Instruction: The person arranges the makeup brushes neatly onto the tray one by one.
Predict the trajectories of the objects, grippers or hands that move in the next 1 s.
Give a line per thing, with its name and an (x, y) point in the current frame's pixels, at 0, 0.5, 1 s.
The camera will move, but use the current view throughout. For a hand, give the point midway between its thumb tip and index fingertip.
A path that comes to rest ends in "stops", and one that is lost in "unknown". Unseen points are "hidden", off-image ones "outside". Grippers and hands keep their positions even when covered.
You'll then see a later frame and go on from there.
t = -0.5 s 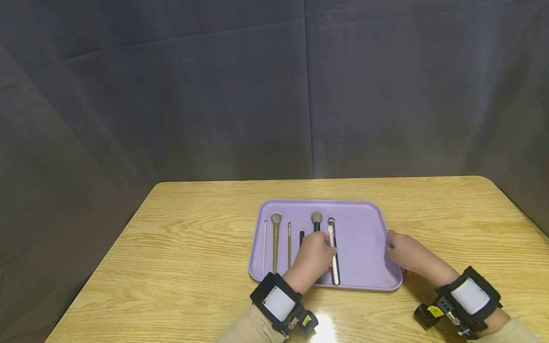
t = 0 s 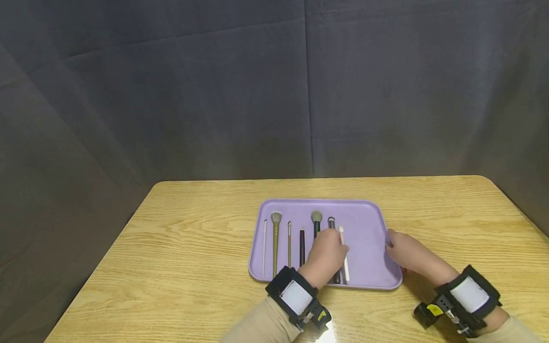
white makeup brush: (345, 254) (352, 260) (353, 281)

